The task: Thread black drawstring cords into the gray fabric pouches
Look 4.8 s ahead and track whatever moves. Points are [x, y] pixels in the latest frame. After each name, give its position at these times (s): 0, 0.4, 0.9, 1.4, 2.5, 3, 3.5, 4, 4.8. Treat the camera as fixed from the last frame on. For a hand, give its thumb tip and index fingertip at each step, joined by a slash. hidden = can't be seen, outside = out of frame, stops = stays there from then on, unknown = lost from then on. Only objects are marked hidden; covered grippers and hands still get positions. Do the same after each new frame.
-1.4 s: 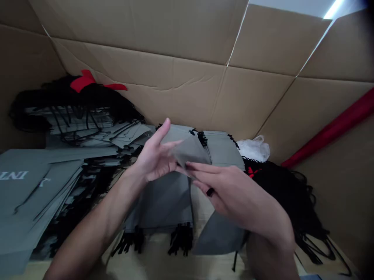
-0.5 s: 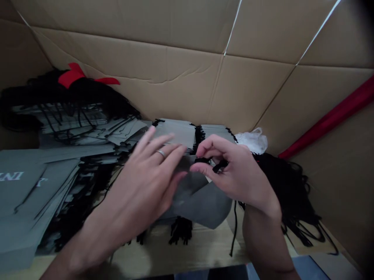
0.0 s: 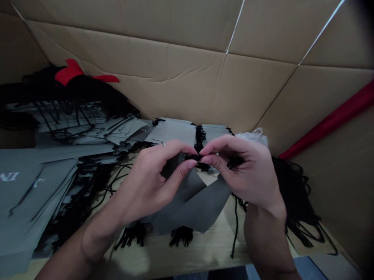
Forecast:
gray fabric pouch: [175, 187] [183, 178] [179, 181] [176, 197] [179, 182] [183, 187] [182, 190] [176, 197] [173, 201]
gray fabric pouch: [202, 204] [202, 197] [202, 195] [196, 201] [190, 205] [203, 222] [205, 222] [212, 221] [214, 211]
black drawstring cord: [198, 159] [196, 154] [196, 158] [192, 170] [197, 159] [198, 161] [200, 162] [196, 166] [189, 167]
left hand: [196, 162]/[199, 158] [191, 157]/[193, 155] [190, 160]/[197, 159] [185, 181]/[188, 186] [193, 159]/[197, 157] [193, 164]/[209, 156] [195, 166]/[210, 159] [199, 171]/[183, 151] [188, 174]/[192, 162]
right hand: [202, 155]/[203, 158] [202, 156]/[206, 157] [207, 161]/[203, 163] [201, 168]/[196, 177] [202, 159]/[203, 153] [201, 154]/[204, 159] [203, 154]/[207, 159] [190, 184]/[192, 163] [187, 182]/[197, 160]

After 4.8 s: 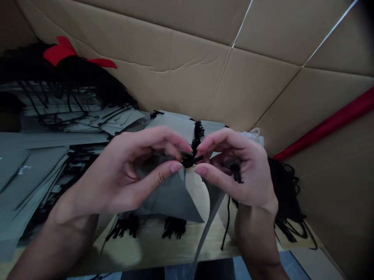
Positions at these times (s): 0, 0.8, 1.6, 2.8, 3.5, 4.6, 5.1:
gray fabric pouch: [169, 194] [163, 193] [169, 185] hidden [153, 197] [162, 199] [161, 188]
gray fabric pouch: [212, 206] [191, 204] [193, 191] [195, 192] [182, 202] [204, 212] [206, 205]
black drawstring cord: [188, 160] [193, 157] [192, 150] [190, 162] [191, 156] [192, 164] [192, 161]
left hand: [186, 168]/[192, 155] [194, 164]/[198, 160] [193, 155]/[197, 152] unknown
right hand: [185, 176]/[197, 154] [190, 156]/[200, 160] [197, 156]/[196, 160] [199, 162]/[192, 167] [198, 158]/[197, 156] [189, 173]/[197, 164] [197, 161]/[202, 157]

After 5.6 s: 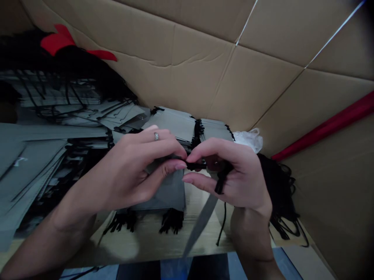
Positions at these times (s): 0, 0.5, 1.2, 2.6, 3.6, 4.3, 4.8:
gray fabric pouch: [161, 187] [162, 191] [146, 203] [146, 207] [127, 143] [123, 140] [123, 141]
gray fabric pouch: [203, 214] [197, 206] [198, 209] [186, 190] [195, 178] stops
black drawstring cord: [193, 165] [188, 167] [192, 152] [188, 157] [193, 150] stops
left hand: [180, 159]/[186, 165] [179, 162]/[178, 180] [186, 155]/[187, 158] [188, 149]/[182, 160] [174, 151]/[181, 153] [167, 149]/[177, 152] [170, 148]/[178, 153]
right hand: [180, 181]/[190, 168] [183, 174]/[191, 173] [204, 174]/[207, 147] [186, 162]/[194, 154] [199, 154]/[198, 147] [201, 153]/[200, 146] [200, 154]/[201, 146]

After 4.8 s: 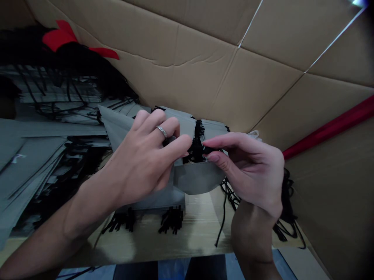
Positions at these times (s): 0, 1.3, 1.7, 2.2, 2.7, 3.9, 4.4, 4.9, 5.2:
gray fabric pouch: [126, 140] [179, 218] [180, 217] [157, 228] [155, 225] [140, 235] [148, 215] [160, 174] [168, 163]
gray fabric pouch: [200, 177] [200, 175] [210, 186] [203, 196] [204, 214] [214, 236] [214, 209] [204, 189] [202, 188]
black drawstring cord: [197, 152] [194, 158] [193, 156] [192, 161] [195, 163] [193, 180] [192, 166] [206, 151] [201, 148]
left hand: [172, 148]/[180, 153] [188, 154]/[187, 159] [190, 157]/[189, 158] [185, 164]/[179, 179] [181, 157]/[187, 180] [167, 174]/[172, 198] [183, 155]/[179, 184] [179, 171]/[165, 156] [172, 155]/[176, 161]
right hand: [202, 155]/[203, 146] [188, 160]/[185, 164] [183, 165]/[196, 164] [185, 170]/[198, 161] [194, 168]/[201, 161] [193, 193]/[199, 178] [185, 167]/[181, 133] [188, 152]/[191, 153] [187, 153]/[194, 150]

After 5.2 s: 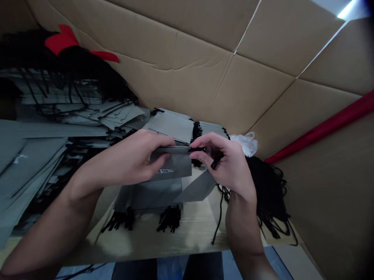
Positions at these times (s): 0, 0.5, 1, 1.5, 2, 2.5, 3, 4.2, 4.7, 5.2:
gray fabric pouch: [167, 163] [159, 185] [173, 177] [175, 173] [169, 182] [162, 185] [155, 198] [161, 192] [162, 187] [164, 173]
gray fabric pouch: [199, 187] [215, 201] [198, 186] [192, 182] [186, 192] [185, 194] [189, 204] [191, 200] [188, 195] [190, 172]
black drawstring cord: [198, 149] [190, 151] [195, 143] [194, 149] [189, 152] [185, 154] [183, 157] [189, 155] [184, 157] [190, 146]
left hand: [170, 156]/[174, 161] [192, 149]/[191, 150] [192, 144]/[199, 148] [185, 150]/[195, 152] [183, 157]/[186, 158] [180, 156]/[184, 157] [177, 159]/[176, 160] [183, 159]/[182, 166] [178, 159]/[178, 159] [187, 150]/[190, 154]
right hand: [185, 154]/[191, 151] [201, 168]/[208, 148] [196, 148]/[196, 145] [198, 153]/[196, 151] [192, 157]/[192, 156] [191, 161]/[187, 157] [186, 161]/[185, 157] [191, 161]/[191, 160] [193, 159]/[192, 162] [195, 155]/[196, 151]

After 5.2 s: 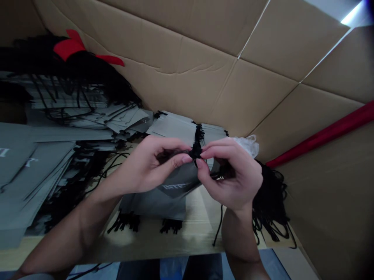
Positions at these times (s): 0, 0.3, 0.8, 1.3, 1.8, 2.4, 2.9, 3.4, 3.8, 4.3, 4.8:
gray fabric pouch: [171, 180] [173, 176] [171, 180] [171, 177] [163, 180] [167, 189] [164, 186] [162, 190] [154, 194] [154, 202] [162, 201]
gray fabric pouch: [196, 180] [204, 206] [199, 195] [201, 203] [198, 199] [201, 199] [200, 204] [198, 205] [195, 202] [199, 212] [199, 202]
black drawstring cord: [195, 155] [195, 159] [194, 156] [193, 159] [191, 164] [193, 163] [190, 166] [192, 168] [191, 167] [188, 171] [188, 162]
left hand: [193, 158]/[195, 162] [189, 159]/[194, 160] [187, 157]/[192, 157] [185, 158]/[190, 160] [182, 160]/[188, 169] [187, 163]/[189, 167] [181, 162]/[182, 173] [185, 162]/[182, 174] [188, 168]/[184, 176] [178, 165]/[169, 182] [187, 149]/[176, 172]
right hand: [200, 163]/[202, 161] [195, 161]/[200, 155] [199, 156]/[197, 154] [194, 167]/[198, 158] [185, 172]/[194, 168] [194, 165]/[197, 164] [181, 178]/[190, 169] [182, 183]/[192, 168] [183, 175]/[189, 170] [178, 191]/[186, 167] [180, 176]/[189, 170]

